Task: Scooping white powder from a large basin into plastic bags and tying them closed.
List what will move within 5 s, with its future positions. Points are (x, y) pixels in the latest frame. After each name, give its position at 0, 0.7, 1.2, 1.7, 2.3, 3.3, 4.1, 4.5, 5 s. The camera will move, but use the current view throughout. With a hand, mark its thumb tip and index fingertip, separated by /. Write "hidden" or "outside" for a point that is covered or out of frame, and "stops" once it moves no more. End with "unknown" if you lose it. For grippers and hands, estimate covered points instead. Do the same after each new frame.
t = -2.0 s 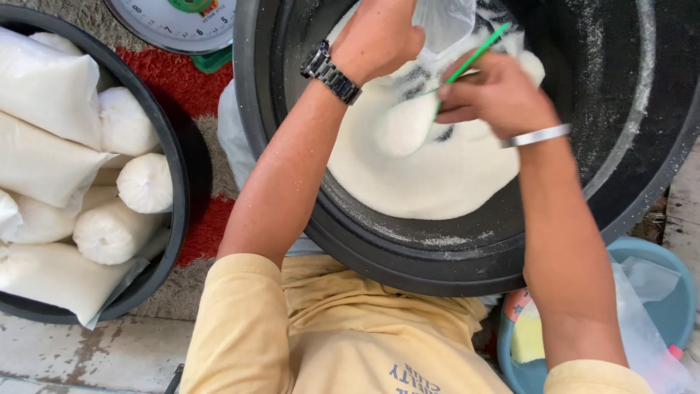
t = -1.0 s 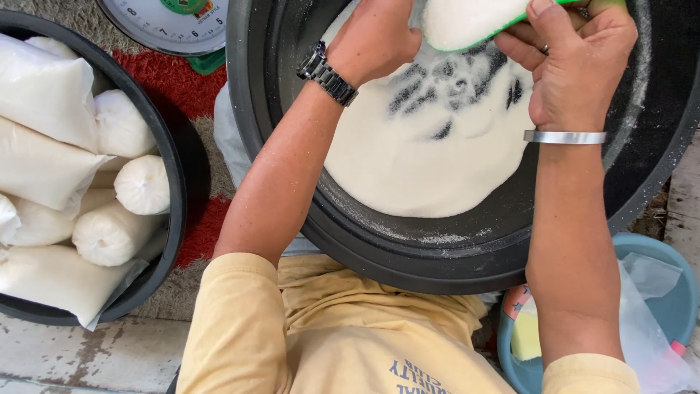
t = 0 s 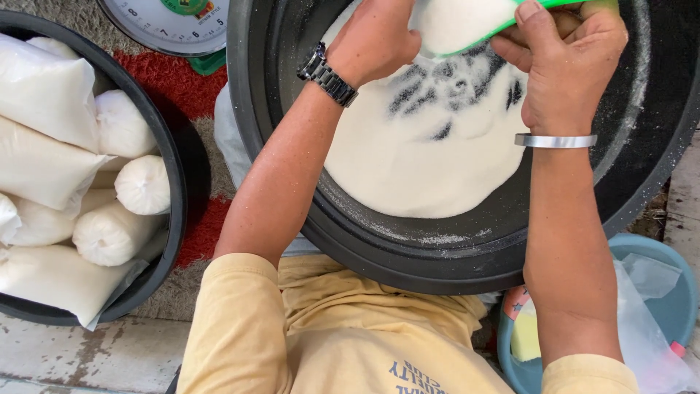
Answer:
left hand: (404, 35)/(405, 24) (402, 38)/(416, 12) (402, 38)/(420, 1) (402, 37)/outside (403, 39)/outside (403, 41)/outside (404, 41)/outside (403, 39)/outside (398, 38)/outside
right hand: (527, 3)/outside (520, 6)/outside (519, 5)/outside (517, 8)/outside (516, 11)/outside (510, 12)/(528, 1) (502, 16)/(524, 3) (497, 17)/(515, 5) (521, 7)/outside

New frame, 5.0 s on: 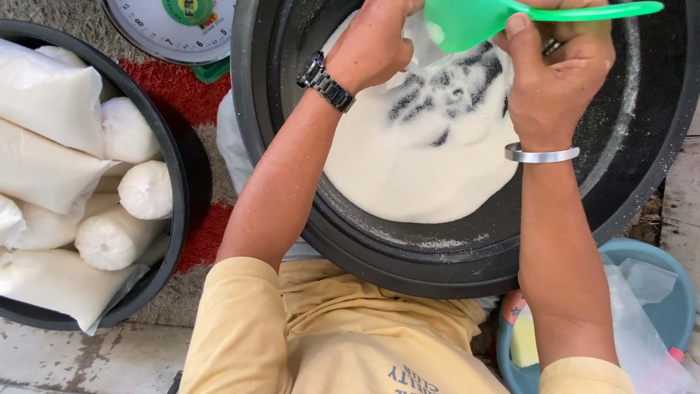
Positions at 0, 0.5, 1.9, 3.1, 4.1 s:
green plastic scoop: (501, 14) (518, 26) (414, 115) (501, 21) (495, 22)
clear open plastic bag: (422, 46) (434, 36) (433, 32) (413, 52) (415, 51)
right hand: (515, 18)/outside (529, 27)/(544, 16) (418, 117)/(415, 106) (525, 15)/(531, 7) (514, 19)/(526, 5)

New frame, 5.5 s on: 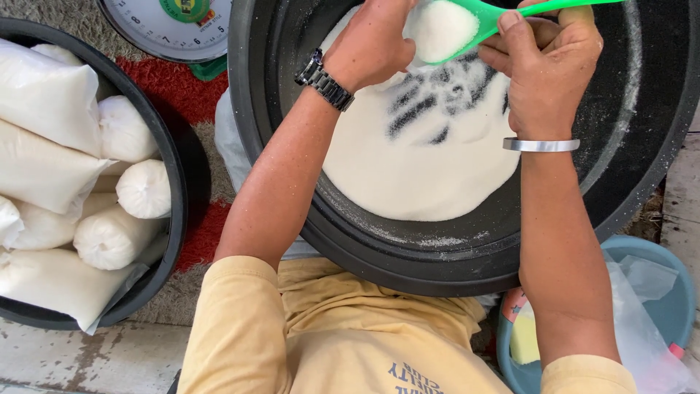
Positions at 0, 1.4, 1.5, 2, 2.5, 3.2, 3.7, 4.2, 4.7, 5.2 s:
green plastic scoop: (490, 20) (488, 20) (489, 19) (488, 18) (488, 16) (503, 2) outside (557, 5) (490, 52) (433, 71)
clear open plastic bag: (413, 46) (414, 47) (415, 47) (415, 47) (416, 47) (425, 42) (393, 53) (400, 55) (419, 22) (425, 30)
left hand: (395, 45)/outside (398, 48)/outside (397, 49)/outside (398, 49)/outside (395, 49)/outside (387, 38)/outside (416, 67)/(439, 19) (427, 71)/(447, 34) (397, 39)/(389, 37) (405, 46)/(389, 45)
right hand: (507, 17)/(521, 5) (500, 19)/(518, 9) (499, 19)/(518, 8) (499, 20)/(521, 8) (497, 20)/(519, 9) (513, 10)/outside outside (576, 0)/outside (499, 49)/(505, 36) (438, 68)/(444, 59)

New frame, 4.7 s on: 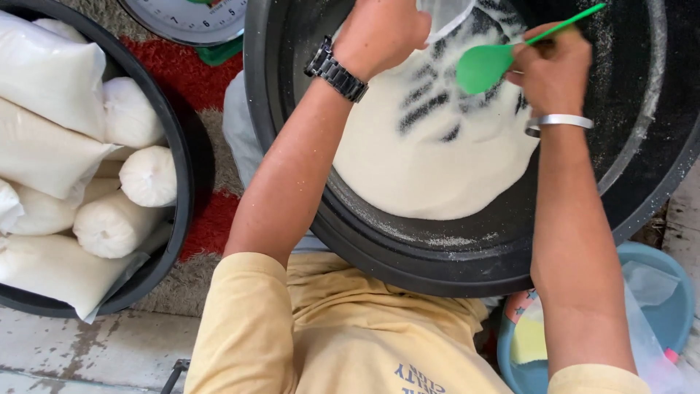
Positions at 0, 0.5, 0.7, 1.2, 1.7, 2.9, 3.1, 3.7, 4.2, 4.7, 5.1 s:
green plastic scoop: (512, 51) (452, 68) (397, 100) (410, 114) (569, 38) (501, 39) (502, 41) (504, 40) stops
clear open plastic bag: (444, 17) (449, 26) (459, 27) (465, 22) (462, 22) (448, 41) (448, 48) stops
left hand: (420, 33)/(411, 31) (426, 41)/(410, 39) (437, 42)/(419, 39) (429, 37)/(419, 36) (431, 40)/(433, 22) (435, 46)/(430, 40) stops
right hand: (521, 49)/(528, 36) (457, 66)/(464, 57) (402, 104)/(405, 93) (420, 113)/(416, 102) (609, 31)/(606, 17) (576, 13)/(605, 3) (565, 12)/(572, 6) (564, 8)/(563, 4) (564, 9)/(568, 6) (565, 10)/(570, 4) (562, 9)/(566, 9)

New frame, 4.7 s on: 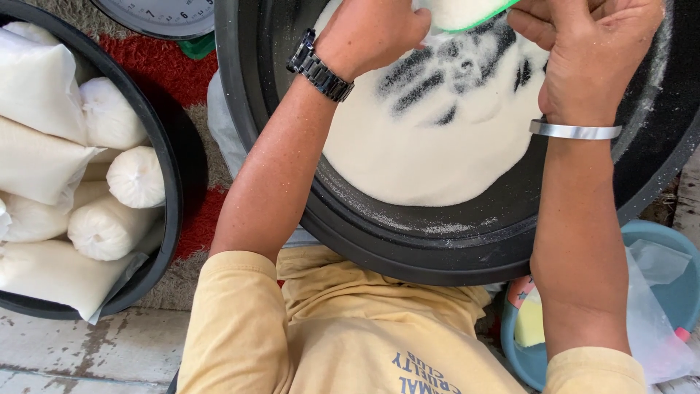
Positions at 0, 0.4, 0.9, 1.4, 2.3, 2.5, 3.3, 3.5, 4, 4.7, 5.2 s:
left hand: (415, 22)/(413, 25) (415, 24)/(412, 24) (415, 23)/(412, 22) (415, 21)/(414, 19) (414, 22)/(412, 20) (414, 20)/(412, 20) (414, 23)/(413, 14) (415, 27)/(412, 16) (415, 22)/(413, 12) (412, 19)/(417, 10) (412, 17)/(419, 6)

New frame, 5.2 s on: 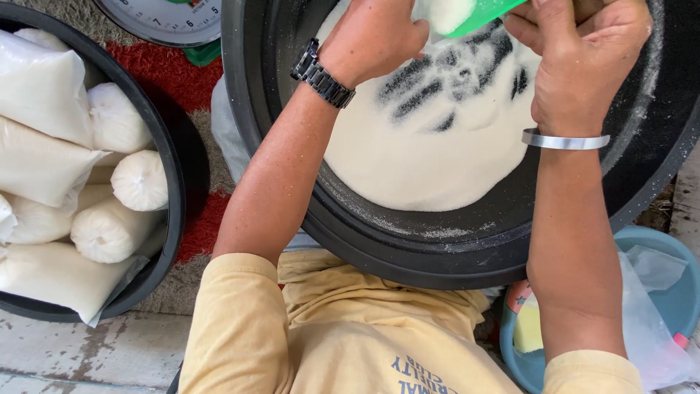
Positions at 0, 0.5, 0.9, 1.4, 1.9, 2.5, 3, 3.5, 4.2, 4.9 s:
green plastic scoop: (491, 8) (488, 7) (485, 8) outside (521, 20) (454, 55) (378, 111) (473, 60) outside (495, 3)
clear open plastic bag: (430, 33) (426, 27) (425, 27) (437, 14) (442, 17) (452, 18) (448, 12) (441, 4) (420, 15) (425, 22)
left hand: (412, 26)/(419, 15) (412, 27)/(417, 16) (409, 26)/(407, 21) (407, 20)/(406, 18) (410, 21)/(409, 20) (415, 24)/(402, 23) (413, 26)/(397, 24) (409, 17)/(405, 9) (412, 18)/(412, 10) (409, 22)/(408, 20)
right hand: outside outside outside outside (533, 14)/(540, 0) (460, 53)/(472, 43) (382, 110)/(384, 101) (493, 52)/(495, 31) outside outside

